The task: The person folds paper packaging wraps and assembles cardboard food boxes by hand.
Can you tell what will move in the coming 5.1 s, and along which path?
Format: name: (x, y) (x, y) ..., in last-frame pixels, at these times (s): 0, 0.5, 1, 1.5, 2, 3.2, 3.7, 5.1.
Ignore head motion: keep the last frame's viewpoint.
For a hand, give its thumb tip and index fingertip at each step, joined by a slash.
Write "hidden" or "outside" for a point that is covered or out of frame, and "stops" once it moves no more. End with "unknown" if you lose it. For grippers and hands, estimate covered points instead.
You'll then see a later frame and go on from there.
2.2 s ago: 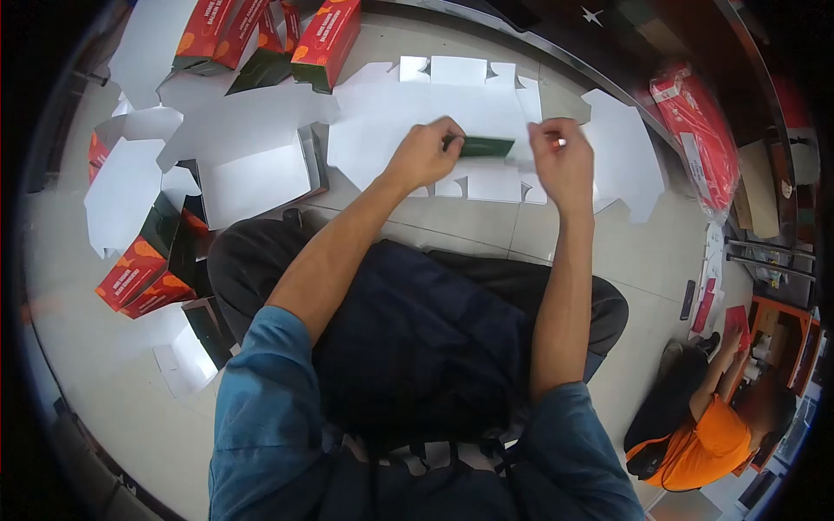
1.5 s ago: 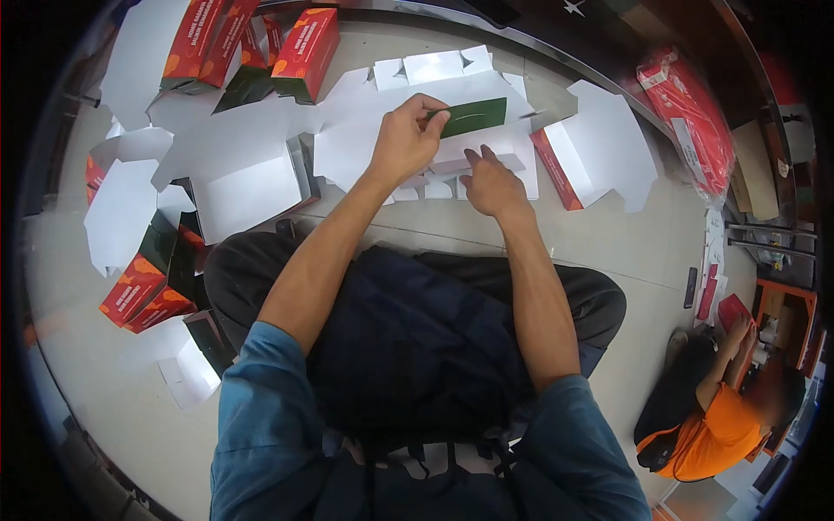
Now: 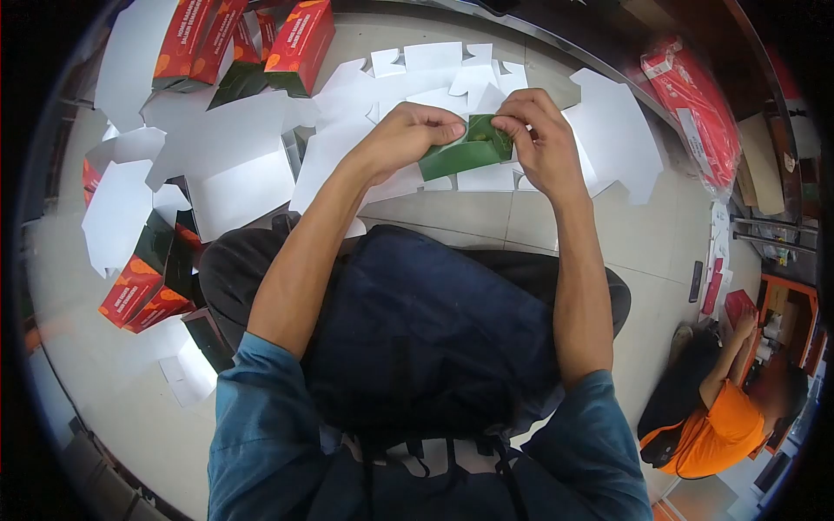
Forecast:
red and green cardboard food box: (424, 137) (426, 119) (428, 113) (440, 112) (371, 111) (387, 102) (453, 101) (225, 118)
red and green cardboard food box: (417, 76) (417, 76) (417, 76) (417, 76) (417, 76) (417, 76) (417, 76) (423, 122)
left hand: (459, 132)/(464, 135) (440, 56)/(438, 49) (431, 51)/(436, 34) (471, 82)/(468, 79) (489, 98)/(483, 88) (475, 98)/(482, 95) (441, 132)/(467, 82) (353, 72)/(354, 64)
right hand: (499, 121)/(498, 116) (437, 151)/(447, 116) (445, 155)/(449, 117) (475, 129)/(482, 102) (481, 142)/(526, 78) (475, 136)/(477, 85) (492, 120)/(494, 108) (483, 159)/(472, 151)

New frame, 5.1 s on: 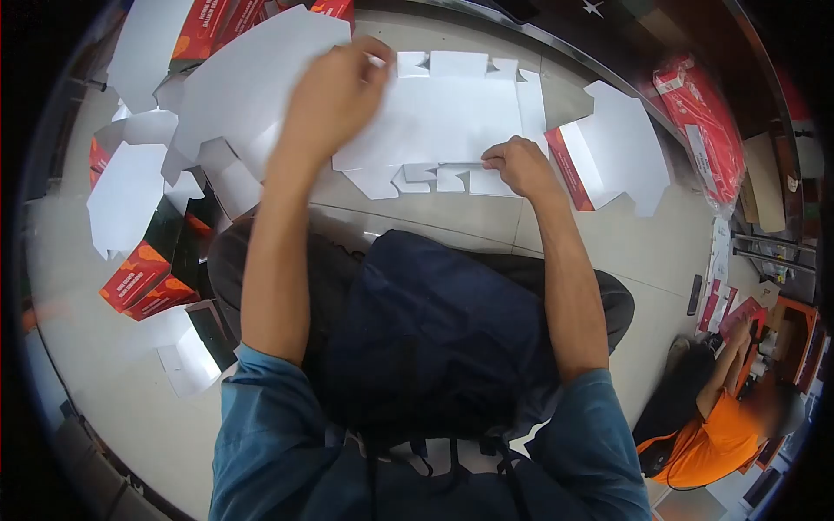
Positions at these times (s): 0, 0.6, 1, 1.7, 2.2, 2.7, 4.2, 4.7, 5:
red and green cardboard food box: (254, 104) (280, 113) stops
red and green cardboard food box: (440, 124) (451, 128) (446, 129) (450, 138) (459, 140) (447, 96) (455, 112) (451, 142) (435, 115)
left hand: (382, 69)/(382, 62) (458, 178)/(459, 178) (468, 130)/(481, 122) (499, 134)/(502, 137) (494, 132)/(499, 140) (428, 35)/(433, 39) (511, 185)/(528, 173) (475, 78)/(488, 88) (474, 85)/(476, 78)
right hand: (497, 165)/(487, 156) (487, 188)/(477, 176) (566, 124)/(569, 118) (523, 140)/(528, 131) (508, 147)/(515, 124) (441, 164)/(465, 93) (564, 123)/(593, 74) (558, 160)/(532, 128) (525, 144)/(513, 108)

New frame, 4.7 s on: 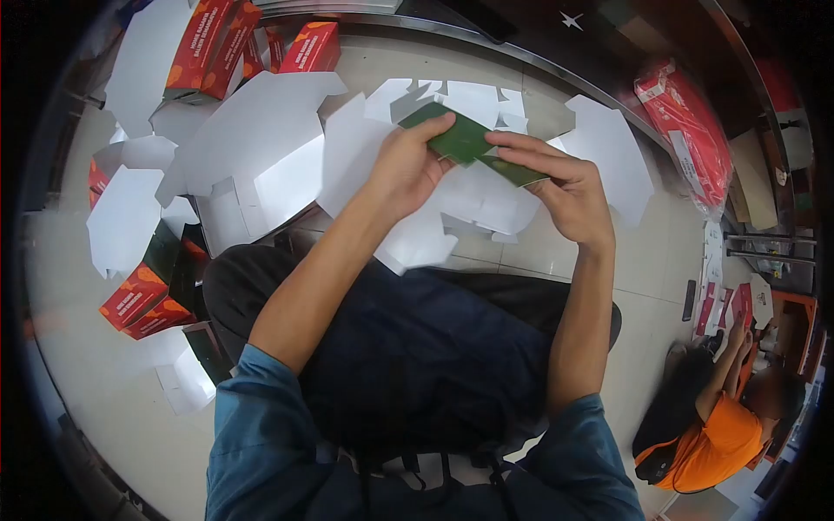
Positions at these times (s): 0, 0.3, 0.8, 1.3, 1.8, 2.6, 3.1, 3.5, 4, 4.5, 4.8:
red and green cardboard food box: (424, 169) (391, 144) (425, 141) (489, 162) (491, 154) (483, 151) (589, 113) (613, 155) (609, 161) stops
red and green cardboard food box: (489, 208) (489, 208) (489, 208) (489, 208) (489, 208) (489, 208) (489, 208) (489, 208) (426, 162) (444, 145) (431, 146)
left hand: (448, 104)/(462, 112) (447, 111)/(450, 103) (471, 131)/(475, 125) (473, 202)/(478, 156) (451, 141)/(471, 109) (465, 147)/(487, 114) (491, 171)/(506, 137) (453, 224)/(455, 205) (451, 220)/(448, 212) (456, 143)/(455, 146) (460, 153)/(462, 142)
right hand: (531, 179)/(502, 150) (498, 166)/(483, 132) (456, 170)/(476, 117) (509, 161)/(508, 151) (487, 150)/(501, 150) (471, 178)/(464, 163) (597, 163)/(601, 161) (610, 199)/(618, 198) (566, 161)/(571, 160) (542, 179)/(542, 144) (509, 164)/(529, 136)

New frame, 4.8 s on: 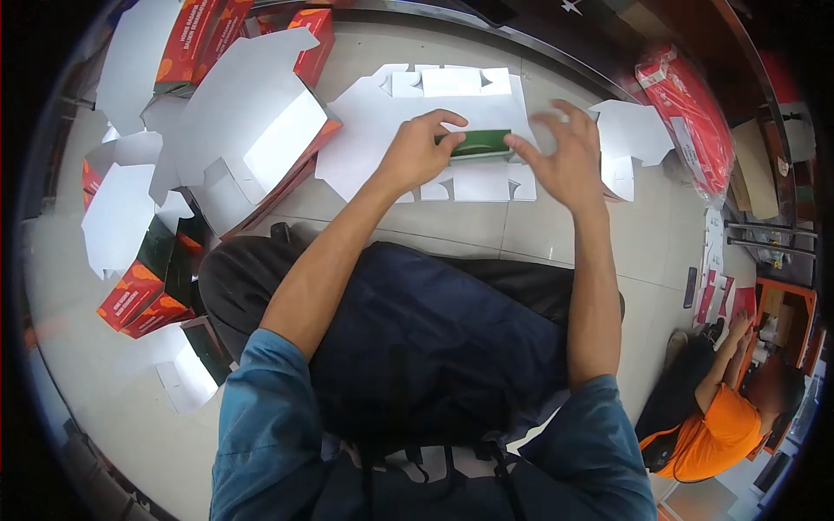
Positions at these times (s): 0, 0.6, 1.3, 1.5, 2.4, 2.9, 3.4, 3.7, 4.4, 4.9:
red and green cardboard food box: (430, 128) (446, 132) (428, 141) (437, 143) (433, 113) (466, 128) (463, 122) (434, 115) (428, 128) (421, 96)
left hand: (459, 136)/(461, 126) (465, 123)/(465, 111) (472, 132)/(471, 138) (472, 134)/(472, 140) (443, 54)/(433, 43) (485, 91)/(470, 79) (485, 82)/(473, 67) (521, 222)/(526, 203) (472, 109)/(465, 87) (482, 122)/(480, 101)
right hand: (510, 148)/(530, 119) (482, 189)/(485, 168) (499, 138)/(512, 119) (499, 137)/(506, 119) (452, 189)/(467, 125) (484, 156)/(495, 121) (482, 153)/(518, 108) (547, 132)/(598, 64) (517, 163)/(502, 126) (494, 172)/(495, 130)

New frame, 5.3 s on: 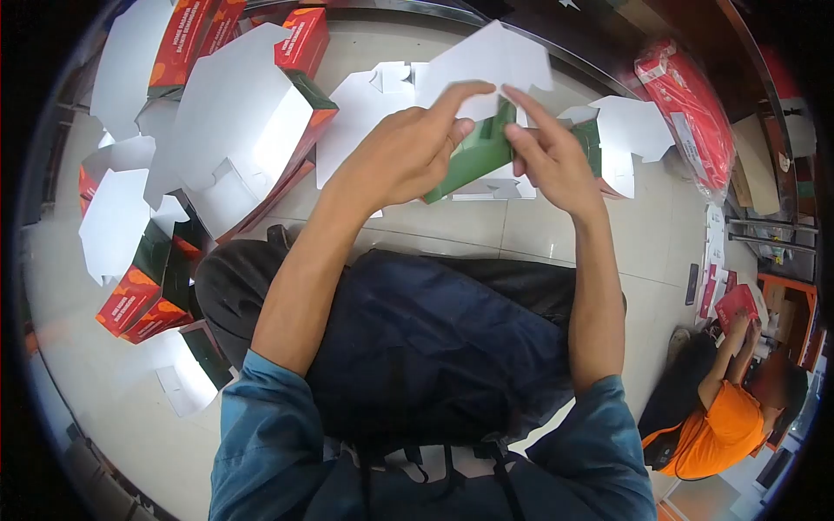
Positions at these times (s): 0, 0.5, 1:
red and green cardboard food box: (472, 124) (467, 139) (513, 104)
left hand: (463, 126)/(482, 89) (458, 115)/(480, 84) (535, 209)/(564, 196)
right hand: (507, 132)/(506, 110) (473, 163)/(472, 131) (581, 138)/(577, 96)

